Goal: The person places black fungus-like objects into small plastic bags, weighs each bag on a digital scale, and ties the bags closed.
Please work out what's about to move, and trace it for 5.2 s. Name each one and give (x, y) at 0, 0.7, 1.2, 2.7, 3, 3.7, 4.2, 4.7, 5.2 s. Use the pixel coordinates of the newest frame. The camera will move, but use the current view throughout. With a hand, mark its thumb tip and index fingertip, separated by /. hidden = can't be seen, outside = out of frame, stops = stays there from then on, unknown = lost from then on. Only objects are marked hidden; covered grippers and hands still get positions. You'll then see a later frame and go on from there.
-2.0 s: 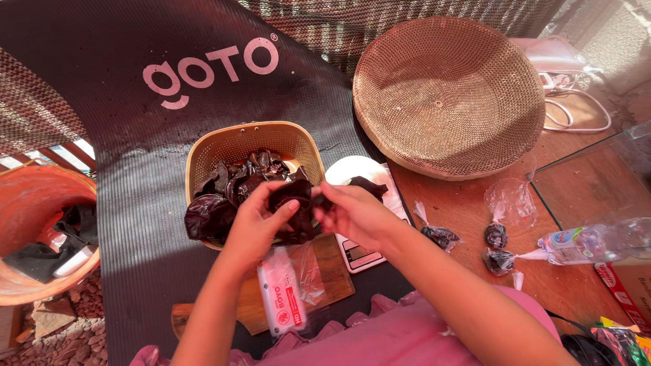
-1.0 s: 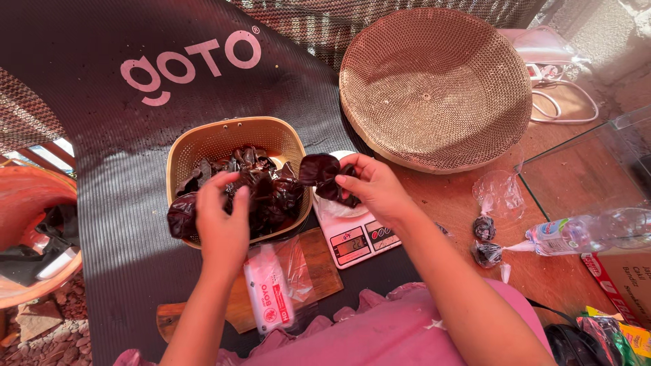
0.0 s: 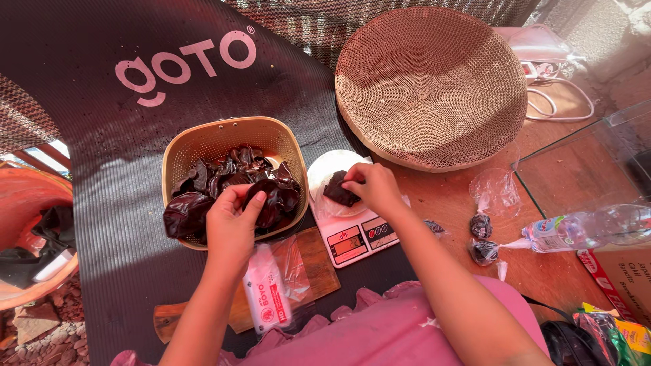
black fungus piece: (341, 189) (351, 185) (351, 185) (351, 185) (351, 185) (351, 185) (341, 188) (359, 182) (432, 160)
small clear plastic bag: (292, 268) (292, 268) (292, 268) (327, 211) (321, 200) (306, 203) (330, 218) (313, 221) (317, 223)
left hand: (262, 195)/(259, 188) (261, 196)/(258, 190) (250, 198)/(228, 181) (319, 214)/(300, 189) (341, 222)/(329, 219) (305, 218)/(304, 209) (335, 240)/(342, 221) (339, 228)/(336, 213) (349, 235)/(362, 216)
right hand: (345, 186)/(350, 177) (353, 159)/(349, 150) (308, 259)/(302, 248) (347, 208)/(350, 213) (339, 203)/(338, 211) (330, 220)/(318, 213) (341, 205)/(338, 180) (362, 184)/(363, 175) (438, 159)/(442, 151)

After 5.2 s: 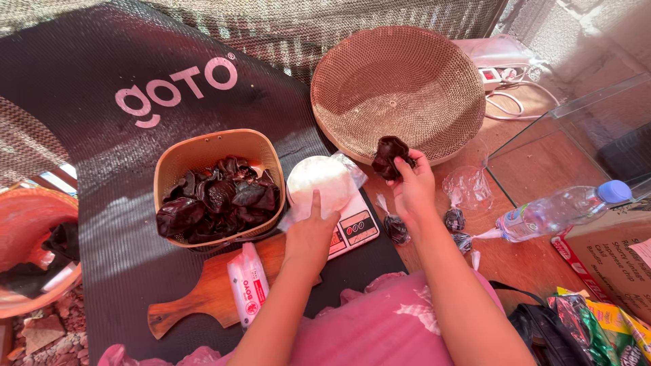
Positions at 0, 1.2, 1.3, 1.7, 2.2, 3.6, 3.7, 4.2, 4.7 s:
black fungus piece: (391, 158) (288, 228) (293, 231) (312, 241) (304, 268) (289, 258) (284, 257) (317, 263) (309, 279)
small clear plastic bag: (289, 222) (286, 233) (290, 235) (307, 241) (305, 263) (295, 250) (290, 253) (322, 250) (315, 255)
left hand: (320, 232)/(332, 214) (285, 233)/(292, 228) (293, 240)/(299, 231) (307, 255)/(303, 234) (290, 248)/(279, 229) (280, 224)/(272, 211) (272, 221)/(263, 206) (314, 242)/(309, 243) (315, 244)/(318, 254)
right hand: (397, 157)/(401, 149) (300, 247)/(290, 241) (301, 256)/(295, 255) (311, 246)/(309, 235) (299, 244)/(308, 240) (292, 262)/(294, 238) (291, 250)/(296, 242) (324, 213)/(326, 209) (331, 198)/(318, 190)

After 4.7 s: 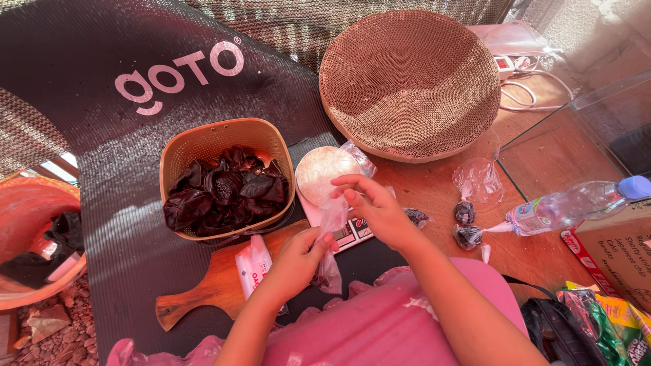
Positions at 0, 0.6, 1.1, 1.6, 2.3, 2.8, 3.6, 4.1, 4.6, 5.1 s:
black fungus piece: (325, 274) (336, 268) hidden hidden (334, 255) (327, 253) (317, 249) (326, 246) (329, 242) (343, 252)
small clear plastic bag: (329, 249) (328, 242) (331, 218) (314, 236) (332, 250) (338, 225) (316, 244) (323, 242) (327, 237) (341, 248)
left hand: (330, 239)/(331, 249) (339, 234)/(334, 240) (344, 239)/(337, 245) (299, 224)/(312, 223) (316, 240)/(313, 219) (324, 242)/(326, 223) (306, 225)/(290, 207) (311, 228)/(305, 198) (317, 221)/(320, 213) (310, 216)/(312, 217)
right hand: (347, 192)/(333, 184) (345, 199)/(337, 179) (322, 228)/(312, 229) (315, 246)/(306, 240) (326, 225)/(322, 224) (336, 237)/(334, 224) (317, 232)/(313, 218) (322, 229)/(315, 218) (324, 216)/(331, 215) (327, 230)/(326, 226)

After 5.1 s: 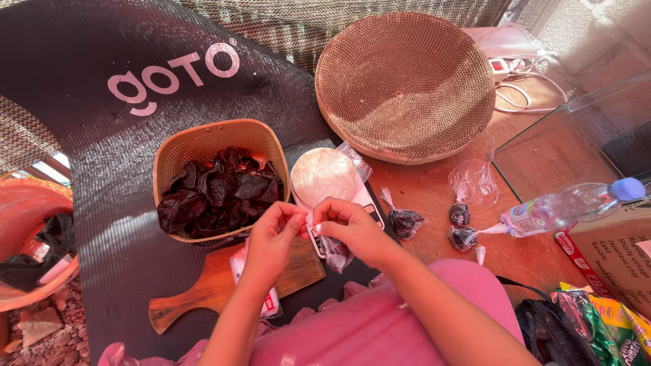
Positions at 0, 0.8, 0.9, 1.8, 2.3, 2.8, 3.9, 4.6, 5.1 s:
black fungus piece: (335, 251) hidden hidden (414, 203) stops
small clear plastic bag: (333, 247) (385, 193) (383, 191) (410, 202) stops
black fungus piece: hidden hidden hidden (273, 157) (326, 183) (327, 167) stops
small black fungus piece: hidden hidden hidden hidden hidden hidden (250, 179) (288, 207) (284, 201)
left hand: (302, 216)/(303, 217) (222, 190)/(231, 181) (197, 193)/(206, 181) (205, 201)/(205, 189) (211, 203)/(209, 189) (203, 201)/(203, 189) (237, 189)/(223, 176) (279, 207)/(282, 204) (272, 200)/(276, 196)
right hand: (319, 230)/(318, 226) (386, 189)/(398, 186) (373, 187)/(383, 180) (280, 160)/(274, 153) (330, 179)/(331, 168) (344, 151)/(336, 139) (247, 186)/(237, 175) (303, 193)/(298, 186) (295, 184)/(291, 176)

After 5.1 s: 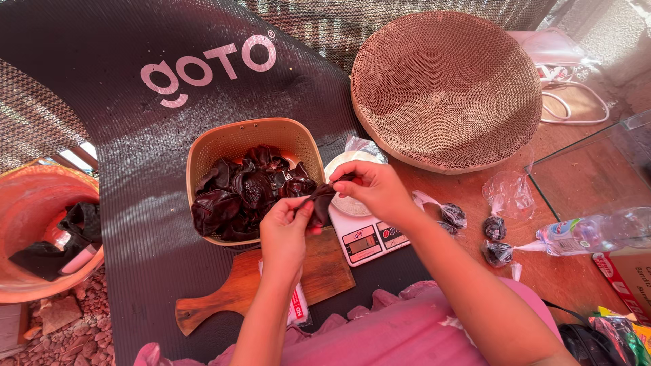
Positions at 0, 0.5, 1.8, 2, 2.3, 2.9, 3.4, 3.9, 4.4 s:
pack of plastic bags with red label: (294, 301) (294, 301) (315, 270) (315, 260) (315, 265) (323, 261) (314, 265) (318, 262) (281, 263)
small black fungus piece: (321, 203) (360, 183) (367, 186) (367, 186) (367, 186) (367, 186) (367, 186) (367, 186) hidden
small clear plastic bag: hidden hidden hidden (326, 235) (336, 229) (371, 226) (354, 216) (373, 203) (341, 208)
left hand: (311, 202)/(314, 199) (285, 200)/(279, 186) (335, 256)/(322, 217) (335, 260)/(325, 217) (332, 239)/(320, 233) (333, 229)/(337, 222) (316, 248)/(329, 230) (321, 267)/(309, 232) (311, 221)/(308, 184)
right hand: (337, 188)/(333, 179) (370, 178)/(370, 168) (334, 266)/(325, 222) (340, 234)/(333, 224) (342, 226)/(331, 225) (378, 193)/(370, 182) (386, 180)/(380, 175) (435, 162)/(439, 153) (373, 207)/(368, 181)

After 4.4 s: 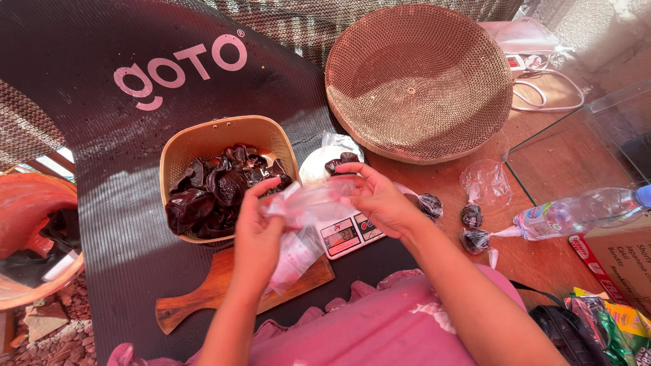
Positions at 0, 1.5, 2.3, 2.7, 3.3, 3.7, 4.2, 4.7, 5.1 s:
black fungus piece: (344, 163) (344, 165) (416, 141) (386, 168) (330, 245) (333, 257) (344, 246) (339, 241) (341, 227)
small clear plastic bag: (313, 202) (332, 256) (347, 243) (351, 242) (318, 279) (323, 289) (332, 276) (327, 241) (329, 234)
left hand: (283, 216)/(279, 181) (318, 237)/(317, 230) (336, 221)/(335, 206) (337, 242)/(328, 241) (300, 235)/(305, 235) (310, 244)/(315, 246) (315, 237)/(321, 238) (320, 228)/(314, 218) (338, 237)/(332, 221)
right hand: (345, 201)/(340, 175) (340, 191)/(336, 176) (436, 135)/(425, 135) (401, 174)/(398, 160) (338, 251)/(327, 240) (343, 267)/(327, 260) (350, 257)/(341, 249) (358, 254)/(337, 239) (333, 236)/(342, 222)

